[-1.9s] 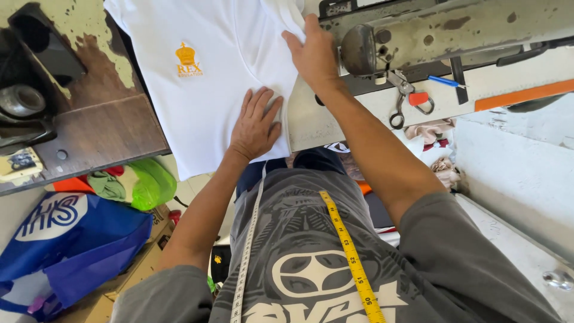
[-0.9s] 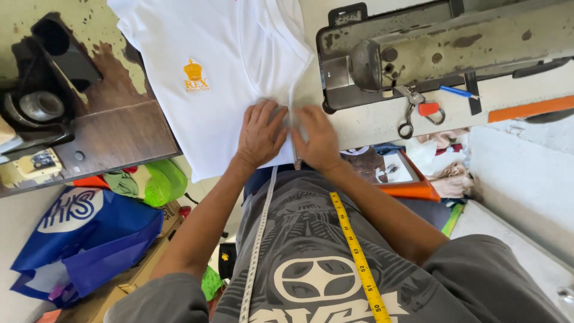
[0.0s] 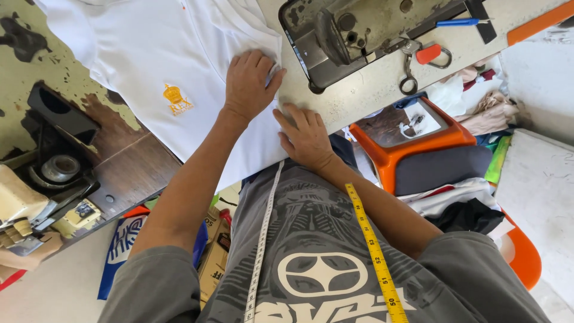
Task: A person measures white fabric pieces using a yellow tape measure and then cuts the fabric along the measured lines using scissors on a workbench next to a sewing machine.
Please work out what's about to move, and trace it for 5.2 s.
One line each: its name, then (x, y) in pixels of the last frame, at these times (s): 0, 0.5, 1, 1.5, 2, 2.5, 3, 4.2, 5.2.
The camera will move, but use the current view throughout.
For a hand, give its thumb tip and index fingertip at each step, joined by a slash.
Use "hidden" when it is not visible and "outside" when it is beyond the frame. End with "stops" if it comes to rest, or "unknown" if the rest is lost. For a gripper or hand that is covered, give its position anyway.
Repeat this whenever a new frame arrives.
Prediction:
white polo shirt with gold crown logo: (190, 85) (183, 80) (190, 79) (203, 114) (203, 114) (203, 114) (203, 114) (206, 122) (190, 113)
metal tailor scissors: (413, 50) (413, 50) (413, 50) (413, 50) (413, 50) (406, 64) (314, 134) (286, 134) (243, 138)
red tailor's chalk: (428, 55) (428, 55) (428, 55) (428, 54) outside (448, 10) (448, 10) (448, 10) hidden
left hand: (281, 68)/(267, 71) (283, 54)/(274, 31) (264, 100)/(256, 88) (272, 111)/(253, 100) (273, 120)/(253, 108) (280, 130)/(254, 117) (279, 138)/(249, 116) (247, 133)/(217, 106) (188, 82)/(174, 57)
right hand: (280, 131)/(276, 110) (281, 130)/(279, 111) (283, 136)/(273, 112) (424, 78)/(433, 50) (438, 53)/(457, 21) (401, 106)/(413, 92) (319, 169)/(326, 145) (289, 164)/(303, 153) (233, 162)/(253, 161)

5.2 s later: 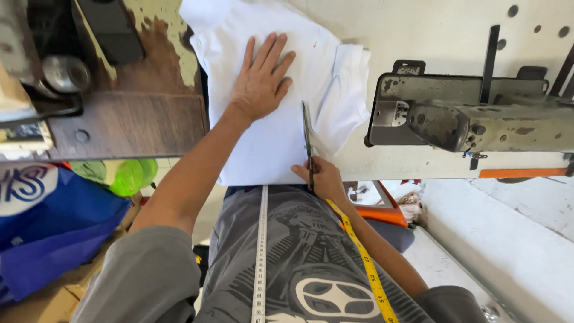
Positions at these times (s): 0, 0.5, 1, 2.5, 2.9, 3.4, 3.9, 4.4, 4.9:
white polo shirt with gold crown logo: (265, 99) (256, 89) (254, 83) (255, 80) (258, 81) (263, 66) (258, 52) (253, 71) (243, 60)
white fabric sleeve piece: hidden hidden hidden (351, 62) (351, 62) (351, 62) (387, 92) (382, 133) (458, 310)
metal tailor scissors: (309, 148) (301, 126) (298, 103) (301, 50) (319, 124) (405, 165) (427, 157) stops
left hand: (291, 76)/(295, 49) (295, 51)/(300, 22) (294, 49)/(299, 20) (292, 46)/(298, 18) (295, 48)/(298, 15) (306, 1)/outside (343, 156)/(353, 141) (276, 147)/(275, 119) (367, 200)/(398, 181)
right hand: (291, 164)/(305, 172) (281, 144)/(294, 155) (277, 120)/(288, 134) (277, 60)/(287, 80) (300, 131)/(310, 142) (388, 168)/(399, 174) (363, 130)/(384, 132) (375, 154)/(389, 147) (414, 217)/(408, 184)

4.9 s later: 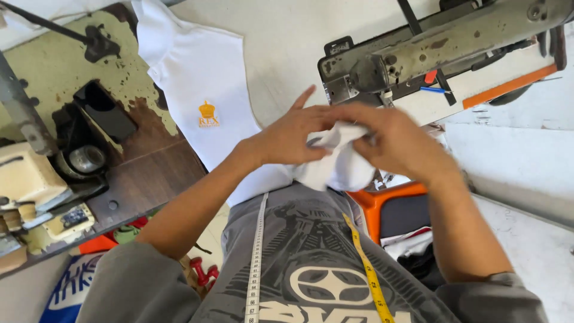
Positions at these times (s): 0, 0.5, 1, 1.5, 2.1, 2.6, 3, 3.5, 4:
white fabric sleeve piece: (339, 160) (308, 67) (320, 62) (314, 69) (328, 68) (324, 66) (316, 62) (319, 64) (323, 64)
left hand: (327, 151)/(340, 123) (284, 84)/(269, 72) (271, 71)/(261, 66) (266, 86)/(258, 82) (310, 42)/(312, 42) (303, 47)/(300, 31) (324, 87)/(328, 77) (322, 91)/(328, 78) (320, 93)/(326, 80)
right hand: (352, 140)/(328, 114) (332, 126)/(348, 117) (333, 125)/(344, 120) (330, 134)/(346, 123) (333, 136)/(341, 137) (334, 141)/(352, 126) (335, 132)/(337, 134) (324, 137)/(328, 139) (418, 108)/(415, 112)

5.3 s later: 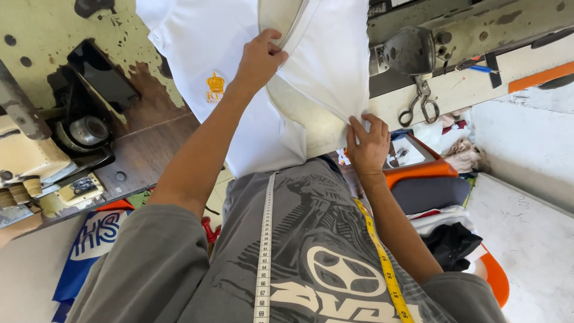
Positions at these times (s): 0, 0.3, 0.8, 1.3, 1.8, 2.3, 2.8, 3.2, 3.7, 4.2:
white fabric sleeve piece: (330, 54) (328, 53) (331, 47) (333, 34) (336, 23) (330, 25) (328, 39) stops
yellow and white tape measure: (266, 238) (266, 238) (266, 238) (266, 238) (266, 238) (266, 238) (260, 197) (292, 183) (281, 156) (296, 124)
left hand: (284, 53)/(281, 37) (283, 41)/(275, 36) (281, 51)/(276, 55) (323, 1)/outside outside (357, 41)/(367, 8) (293, 155)/(266, 172) (317, 170)/(312, 173) (310, 84)/(309, 87) (278, 59)/(275, 63)
right hand: (352, 126)/(351, 118) (352, 128)/(351, 117) (351, 130)/(351, 115) (327, 81)/(331, 61) (323, 70)/(328, 47) (327, 90)/(338, 66) (315, 153)/(317, 169) (315, 93)/(299, 92) (304, 105)/(298, 118) (312, 86)/(306, 96)

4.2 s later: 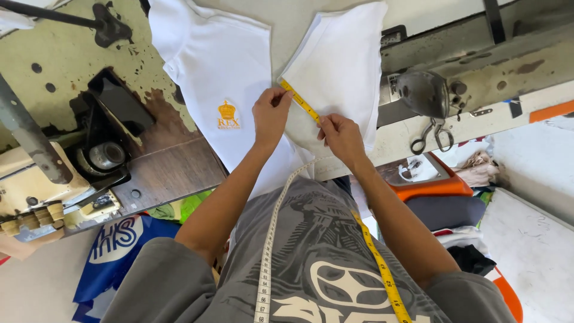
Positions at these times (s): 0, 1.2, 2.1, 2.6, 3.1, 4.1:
yellow and white tape measure: (305, 166) (311, 162) (321, 151) (343, 137) (351, 168) (344, 167)
left hand: (289, 92)/(286, 94) (281, 78)/(279, 75) (290, 91)/(291, 81) (332, 142)/(338, 127) (344, 152)/(349, 132) (342, 151)/(350, 132)
right hand: (322, 118)/(317, 126) (319, 116)/(316, 126) (331, 125)/(334, 136) (356, 142)/(356, 144) (361, 139)/(364, 144) (385, 133)/(385, 133)

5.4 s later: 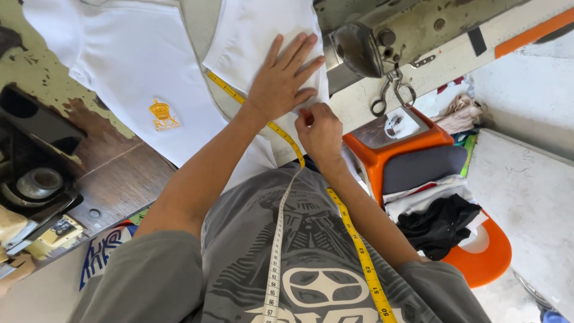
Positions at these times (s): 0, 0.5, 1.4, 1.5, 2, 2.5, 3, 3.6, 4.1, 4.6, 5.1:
white fabric sleeve piece: (267, 52) (267, 52) (278, 38) (276, 40) (268, 10) (267, 5) outside (247, 15) (252, 15) (244, 14) (246, 19)
left hand: (320, 91)/(324, 56) (308, 82)/(310, 61) outside outside outside outside outside (187, 34)/(191, 36) (193, 41)/(195, 44) (190, 41)/(196, 49) (187, 42)/(194, 49)
right hand: (305, 118)/(308, 120) (429, 68)/(428, 66) (306, 117)/(308, 99) (305, 116)/(307, 96) (269, 61)/(267, 36) (267, 62)/(265, 35) (263, 58)/(263, 32) (256, 61)/(254, 35) (249, 72)/(250, 42) (249, 70)/(250, 39) (254, 70)/(252, 41)

